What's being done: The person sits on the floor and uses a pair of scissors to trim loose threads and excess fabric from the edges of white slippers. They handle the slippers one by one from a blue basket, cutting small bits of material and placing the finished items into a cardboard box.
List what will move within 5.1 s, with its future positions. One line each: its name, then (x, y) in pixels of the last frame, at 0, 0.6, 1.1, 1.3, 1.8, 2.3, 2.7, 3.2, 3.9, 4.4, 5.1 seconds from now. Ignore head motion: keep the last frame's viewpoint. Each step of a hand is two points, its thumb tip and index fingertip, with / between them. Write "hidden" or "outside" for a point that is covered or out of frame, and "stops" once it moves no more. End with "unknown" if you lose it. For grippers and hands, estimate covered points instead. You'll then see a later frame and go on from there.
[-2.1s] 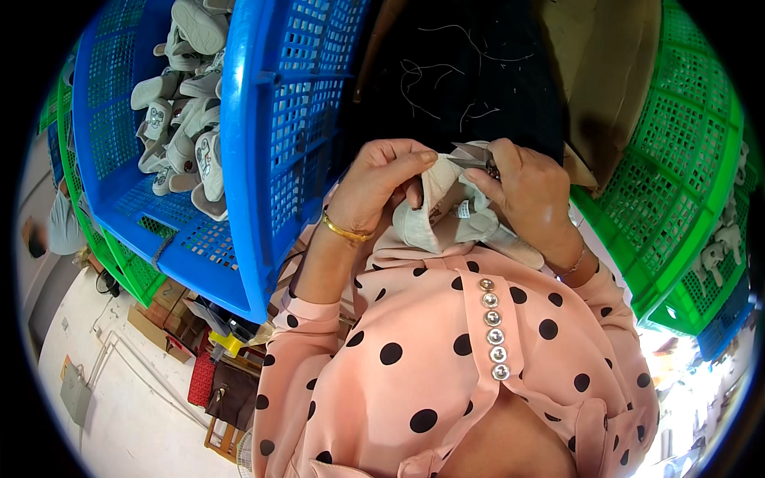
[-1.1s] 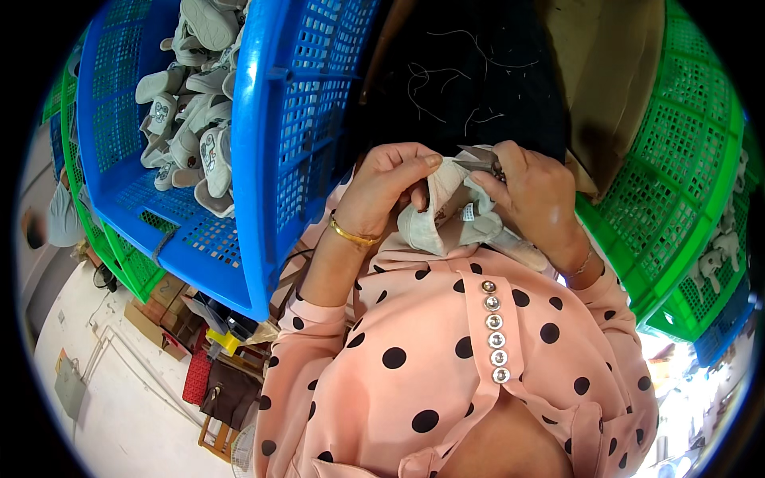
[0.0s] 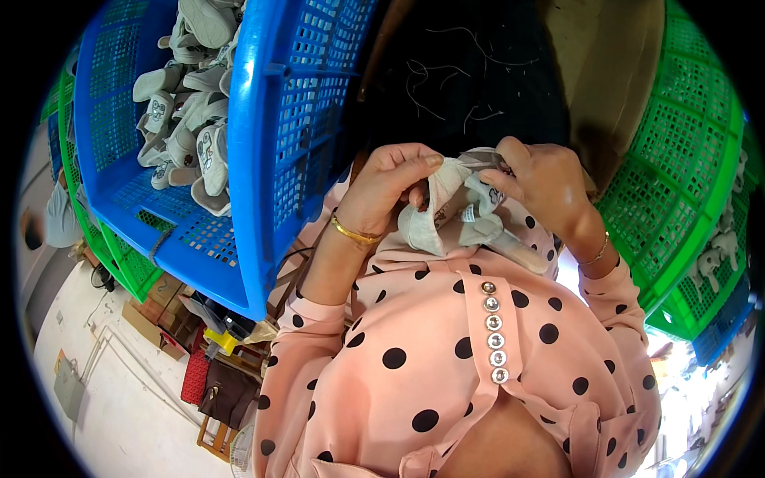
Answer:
small metal thread snips: (488, 160) (476, 161) (475, 151) (492, 114) (489, 136) (492, 124) (495, 129) (501, 121) (570, 112) (539, 142) (557, 131)
white child's slipper with tractor print: (459, 209) (455, 211) (458, 213) (461, 205) (470, 195) (485, 190) (473, 185) (473, 189) (503, 133) (479, 134) (506, 162)
left hand: (437, 158)/(447, 167) (441, 161)/(449, 169) (449, 167)/(457, 172) (448, 169)/(453, 174) (453, 148)/(456, 139) (471, 160)/(480, 147) (441, 123)/(437, 118) (466, 146)/(462, 154) (481, 137)/(443, 55) (447, 124)/(465, 57) (466, 111)/(498, 104)
right hand: (481, 176)/(514, 163) (476, 176)/(509, 166) (469, 169)/(473, 151) (492, 138)/(494, 122) (482, 153)/(490, 158) (487, 146)/(491, 158) (486, 148)/(494, 162) (507, 136)/(514, 126) (546, 108)/(538, 114) (511, 139)/(523, 122) (559, 145)/(563, 152)

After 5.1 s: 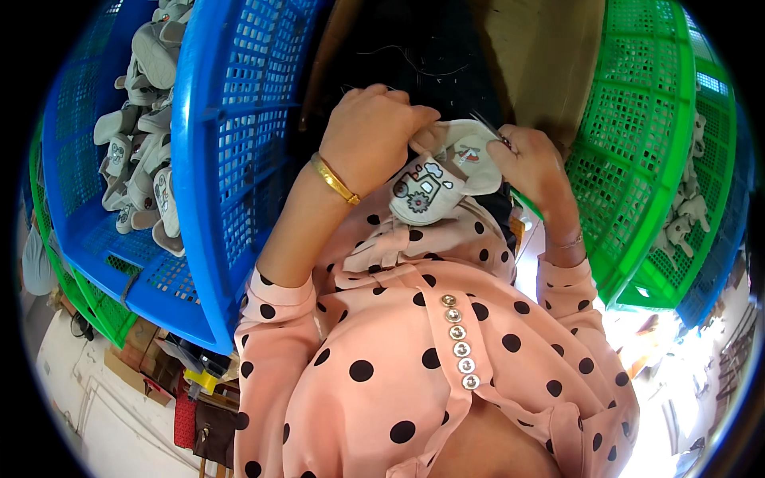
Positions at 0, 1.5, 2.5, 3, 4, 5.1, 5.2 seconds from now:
small metal thread snips: (495, 133) (492, 139) (489, 141) (492, 140) (501, 145) (477, 135) (477, 136)
white child's slipper with tractor print: (445, 171) (449, 188) (449, 191) (445, 184) (449, 181) (452, 173) (452, 173)
left hand: (399, 128)/(430, 116) (450, 166)/(455, 161) (461, 170)/(459, 159) (438, 157)/(438, 148) (455, 145)/(454, 145) stops
right hand: (498, 146)/(504, 152) (489, 152)/(489, 164) (487, 153)/(490, 163) (486, 151)/(489, 158) (503, 158)/(530, 151) (514, 152)/(513, 144) (521, 155)/(514, 143)

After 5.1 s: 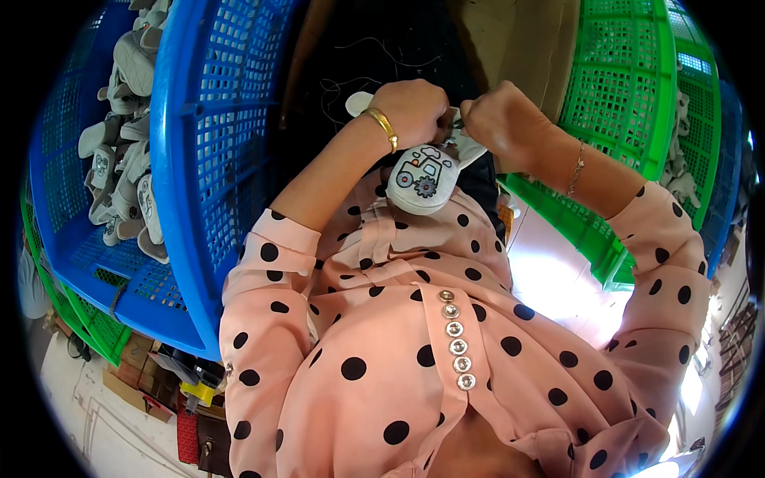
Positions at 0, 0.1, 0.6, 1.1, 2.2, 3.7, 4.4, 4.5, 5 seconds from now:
left hand: (434, 135)/(438, 130) (435, 135)/(438, 130) (435, 136)/(437, 130) (432, 142)/(438, 135) (431, 140)/(436, 134) (421, 119)/(422, 118) (407, 122)/(413, 106) (409, 124)/(411, 110) (344, 68)/(339, 40)
right hand: (497, 136)/(495, 128) (504, 139)/(496, 128) (490, 131)/(488, 126) (490, 134)/(491, 134) (492, 134)/(487, 132) (452, 129)/(453, 125) (455, 132)/(459, 125) stops

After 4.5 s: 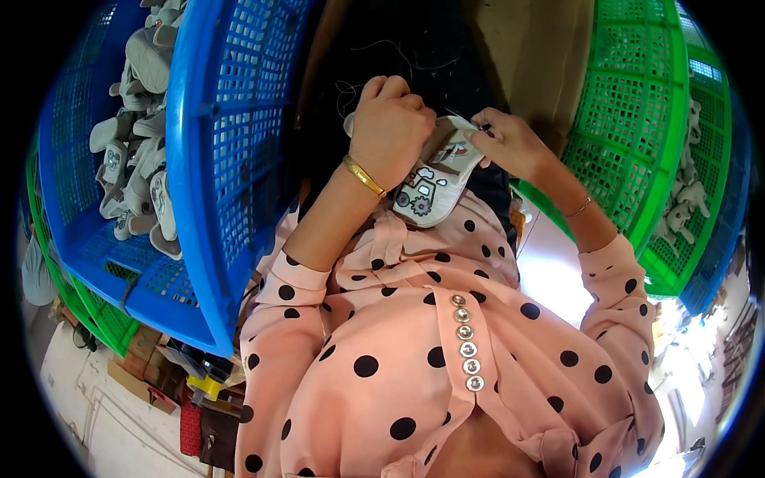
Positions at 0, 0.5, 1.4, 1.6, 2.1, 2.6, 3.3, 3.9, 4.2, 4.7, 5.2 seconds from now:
small metal thread snips: (480, 127) (480, 127) hidden hidden (564, 101) (589, 62) (532, 2) (496, 16) (482, 32) (501, 11) (543, 1)
white child's slipper with tractor print: (439, 171) (438, 169) (432, 95) (434, 79) (486, 62) (524, 10) outside (383, 16) (364, 36) (380, 34) (451, 47)
left hand: (424, 128)/(426, 114) (362, 70)/(357, 43) (398, 110)/(376, 119) (387, 120)/(389, 123) (296, 153)/(286, 87) (442, 65)/(448, 43) (431, 94)/(422, 34) (466, 75)/(428, 25) (415, 82)/(377, 42) (344, 67)/(346, 35) (384, 88)/(400, 50)
right hand: (469, 137)/(471, 130) (473, 137)/(473, 131) (532, 87)/(541, 49) (516, 116)/(479, 106) (564, 106)/(517, 97) (585, 67)/(545, 53) (524, 14)/(499, 1) (470, 41)/outside (439, 48)/(414, 0) (448, 32)/outside (487, 48)/outside

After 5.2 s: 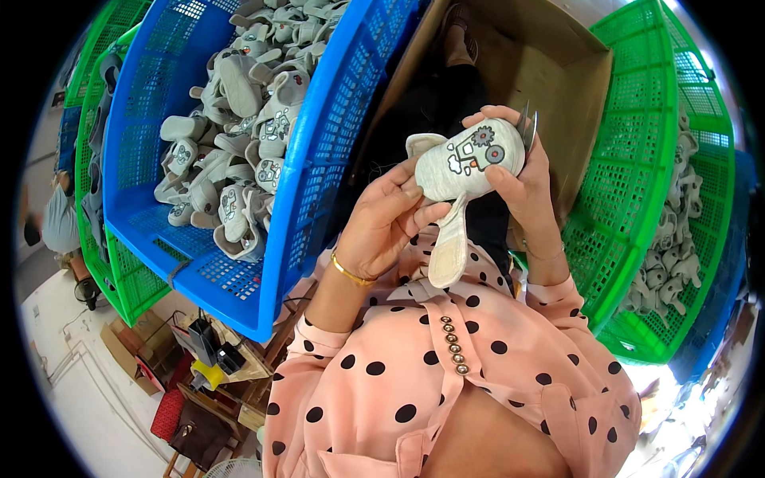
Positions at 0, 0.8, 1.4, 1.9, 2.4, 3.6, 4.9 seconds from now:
small metal thread snips: (527, 131) (553, 141) (551, 128) (521, 135) hidden (508, 149) (506, 258)
white child's slipper with tractor print: (466, 161) (486, 164) (493, 162) (481, 178) (574, 154) hidden hidden
white child's slipper with tractor print: (235, 220) (235, 220) (235, 220) (235, 220) (235, 220) (236, 211) (472, 254)
left hand: (422, 183)/(436, 154) (459, 203)/(458, 187) (449, 225)/(438, 173) (424, 170)/(449, 188) (429, 207)/(446, 179) (235, 245)/(233, 244) (470, 270)/(473, 228)
right hand: (483, 169)/(486, 112) (517, 170)/(509, 111) (530, 129)/(520, 116) (487, 159)/(505, 117) (595, 150)/(586, 129) (492, 150)/(478, 152) (488, 264)/(483, 274)

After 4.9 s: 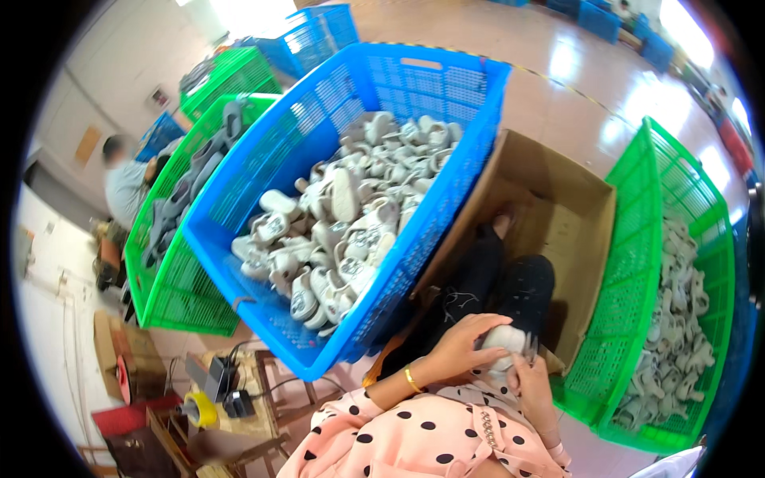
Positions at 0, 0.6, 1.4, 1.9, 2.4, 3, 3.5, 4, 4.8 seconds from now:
small metal thread snips: (530, 350) (518, 344) (522, 338) (515, 333) (518, 329) (507, 329) (499, 328) (523, 327) (524, 336)
white child's slipper with tractor print: (503, 349) (490, 351) (502, 337) (490, 333) (492, 332) (489, 329) (491, 334) (504, 340) (500, 349)
left hand: (502, 353)/(507, 321) (488, 344)/(498, 330) (493, 342)/(504, 318) (486, 320)/(490, 311) (485, 323)/(491, 318) (485, 306)/(488, 303) (493, 306)/(493, 304) (490, 323)/(488, 319) (485, 316)/(487, 320)
right hand: (516, 355)/(511, 365) (502, 348)/(498, 355) (508, 340)/(503, 357) (506, 333)/(494, 350) (503, 330)/(497, 337) (503, 334)/(514, 338) (497, 333)/(515, 337) (508, 340)/(508, 322) (509, 341)/(513, 332)

